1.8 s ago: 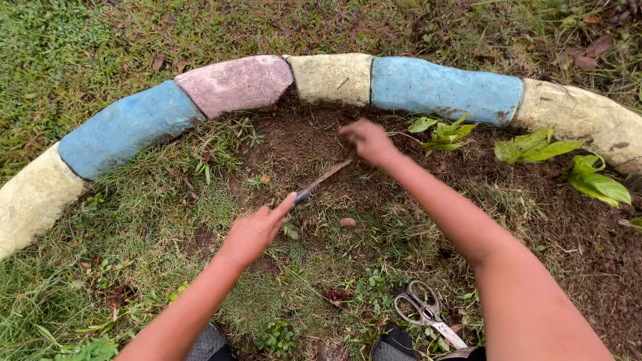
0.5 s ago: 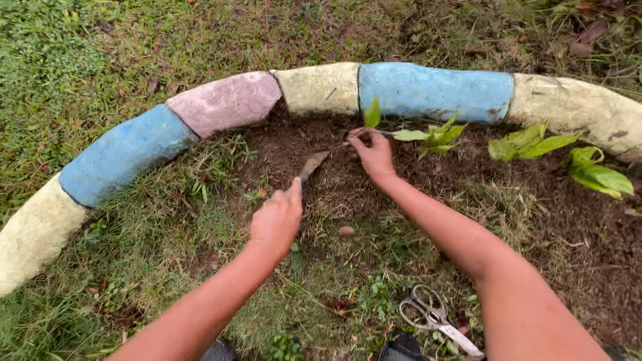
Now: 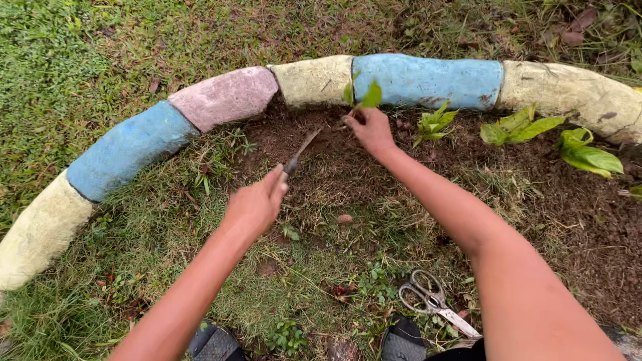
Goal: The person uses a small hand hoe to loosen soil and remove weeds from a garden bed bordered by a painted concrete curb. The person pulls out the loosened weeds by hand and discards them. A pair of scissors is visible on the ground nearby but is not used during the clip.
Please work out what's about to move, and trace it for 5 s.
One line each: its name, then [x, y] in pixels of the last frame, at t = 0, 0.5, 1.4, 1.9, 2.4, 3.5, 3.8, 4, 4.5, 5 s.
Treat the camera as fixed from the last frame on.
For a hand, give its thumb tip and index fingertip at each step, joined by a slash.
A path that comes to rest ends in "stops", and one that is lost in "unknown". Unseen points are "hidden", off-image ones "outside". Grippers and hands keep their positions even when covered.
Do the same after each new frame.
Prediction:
small metal hand hoe blade: [296, 158] [299, 160] [305, 171] [290, 149] [304, 167] [299, 169] [293, 173] [273, 157] [284, 164] [288, 165]
small two-leaf green seedling: [363, 99] [326, 104] [364, 112] [369, 97] [360, 101] [317, 113] [313, 118] [322, 114] [307, 125] [308, 139]
left hand: [283, 185]/[279, 168] [292, 195]/[284, 176] [298, 202]/[291, 184] [276, 177]/[272, 170] [298, 199]/[290, 180] [292, 193]/[286, 182] [281, 200]/[277, 193] [269, 190]/[263, 183] [278, 195]/[268, 183] [286, 197]/[277, 186]
right hand: [346, 120]/[354, 121] [328, 130]/[333, 118] [344, 130]/[349, 123] [354, 115]/[354, 112] [351, 123]/[349, 119] [326, 131]/[326, 124] [322, 138]/[322, 126] [321, 138]/[319, 124] [320, 144]/[315, 120] [312, 154]/[321, 136]

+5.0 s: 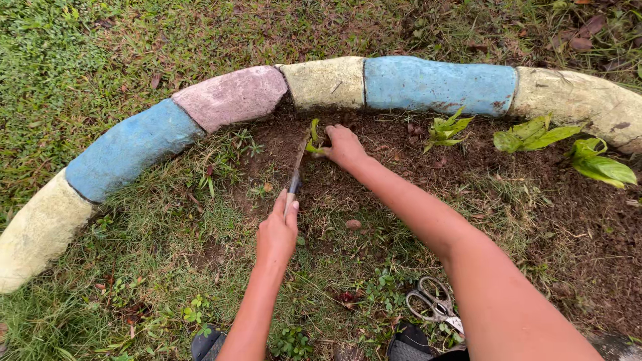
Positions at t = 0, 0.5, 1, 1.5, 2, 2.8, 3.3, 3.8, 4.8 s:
small metal hand hoe blade: [297, 169] [297, 177] [289, 164] [305, 167] [308, 161] [297, 154] [308, 155] [296, 162] [269, 198]
small two-leaf green seedling: [316, 141] [304, 146] [328, 126] [310, 128] [345, 143] [320, 128] [334, 121] [334, 114] [315, 150]
left hand: [295, 203]/[285, 191] [296, 199]/[288, 188] [287, 198]/[278, 188] [302, 195]/[292, 182] [295, 191]/[287, 176] [290, 178]/[283, 164] [301, 180]/[294, 165] [285, 192]/[277, 180] [261, 223]/[254, 215]
right hand: [319, 156]/[329, 138] [326, 146]/[319, 126] [342, 143]/[336, 121] [331, 131]/[330, 128] [338, 141]/[325, 124] [324, 151]/[330, 114] [331, 138]/[329, 117] [336, 142]/[336, 128] [322, 187]/[319, 165]

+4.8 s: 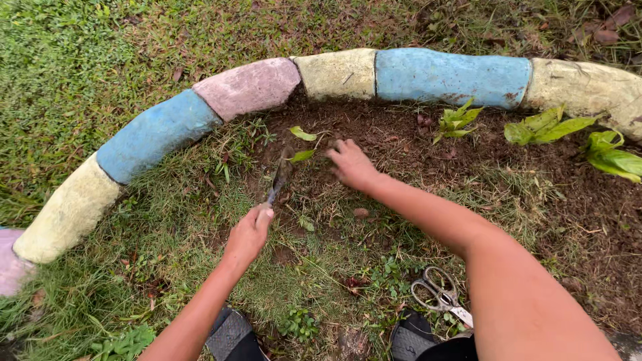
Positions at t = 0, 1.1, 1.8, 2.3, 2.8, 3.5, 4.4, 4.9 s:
small metal hand hoe blade: [277, 185] [316, 169] [314, 192] [321, 187] [312, 189] [313, 196] [295, 190] [299, 223]
left hand: [269, 208]/[262, 201] [316, 199]/[307, 173] [296, 223]/[294, 210] [307, 219]/[306, 211] [291, 217]/[292, 192] [287, 224]/[292, 207] [280, 209]/[285, 187] [274, 250]/[281, 225]
right hand: [328, 176]/[326, 155] [338, 137]/[339, 127] [351, 149]/[354, 143] [337, 152]/[334, 148] [353, 163]/[349, 159] [358, 196]/[358, 191] [346, 159]/[339, 153] [398, 200]/[397, 192]

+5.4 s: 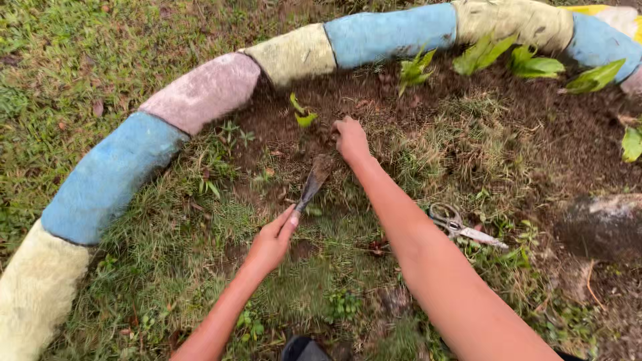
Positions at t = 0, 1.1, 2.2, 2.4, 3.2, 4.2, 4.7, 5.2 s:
small metal hand hoe blade: [312, 187] [318, 181] [327, 168] [317, 187] [323, 172] [318, 177] [296, 199] [305, 199]
left hand: [295, 222]/[291, 209] [306, 217]/[302, 192] [313, 199]/[311, 186] [303, 217]/[304, 203] [311, 202]/[312, 186] [298, 219]/[299, 193] [276, 245]/[271, 216] [308, 236]/[300, 226]
right hand: [336, 141]/[335, 135] [348, 139]/[349, 135] [367, 144]/[369, 128] [345, 141]/[336, 126] [348, 137]/[349, 130] [411, 147]/[410, 142] [374, 145]/[372, 142] [308, 151]/[292, 144]

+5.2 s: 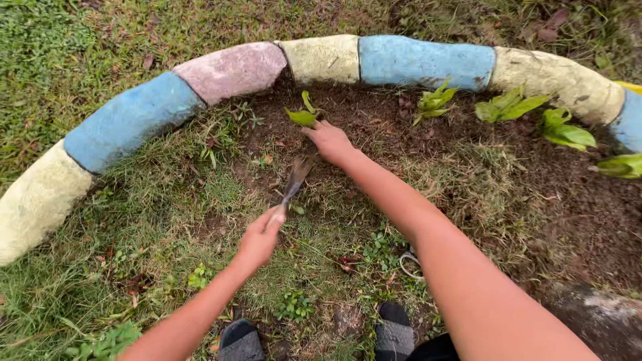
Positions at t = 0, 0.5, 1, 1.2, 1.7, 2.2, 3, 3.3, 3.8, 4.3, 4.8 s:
small metal hand hoe blade: [294, 183] [310, 170] [299, 171] [312, 179] [301, 177] [296, 169] [324, 190] [324, 164] [334, 165] [315, 184] [335, 180]
left hand: [283, 216]/[282, 207] [318, 202]/[308, 192] [299, 198]/[286, 176] [310, 225]/[300, 207] [312, 213]/[305, 202] [304, 200]/[291, 183] [309, 231]/[306, 208] [313, 194]/[311, 187] [328, 194]/[322, 183] [297, 215]/[296, 203] [327, 206]/[329, 197]
right hand: [318, 144]/[305, 133] [317, 128]/[312, 124] [317, 124]/[318, 123] [326, 132]/[330, 133] [302, 137]/[293, 130] [304, 131]/[299, 128] [345, 128]/[343, 121] [337, 131]/[339, 127] [346, 117]/[347, 111] [348, 146]/[344, 128] [355, 125]/[350, 121]

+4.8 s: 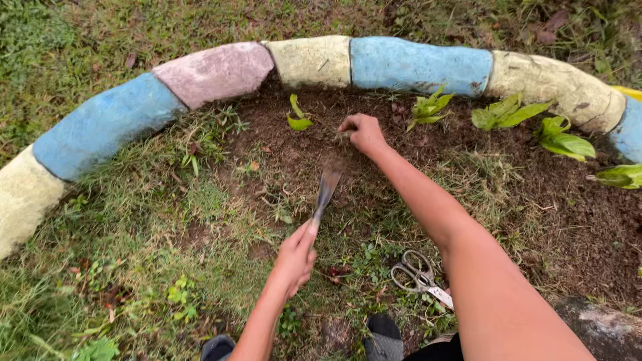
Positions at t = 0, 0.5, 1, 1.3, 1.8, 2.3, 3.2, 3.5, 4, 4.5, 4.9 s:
small metal hand hoe blade: [325, 196] [331, 179] [334, 183] [344, 195] [345, 181] [321, 179] [360, 196] [362, 190] [356, 193] [356, 194] [359, 218]
left hand: [316, 224]/[319, 212] [311, 220]/[311, 194] [320, 210]/[325, 200] [336, 231]/[336, 219] [320, 220]/[325, 194] [305, 216]/[300, 189] [349, 222]/[348, 213] [344, 230]/[345, 221] [340, 230]/[334, 204] [340, 225]/[334, 204] [335, 249]/[335, 227]
right hand: [348, 133]/[343, 129] [363, 142]/[367, 138] [346, 150]/[350, 128] [347, 134]/[347, 126] [380, 125]/[374, 129] [385, 191]/[369, 169] [379, 159]/[366, 141] [374, 153]/[372, 144] [382, 150]/[376, 147] [382, 153]/[380, 151] [392, 152]/[394, 147]

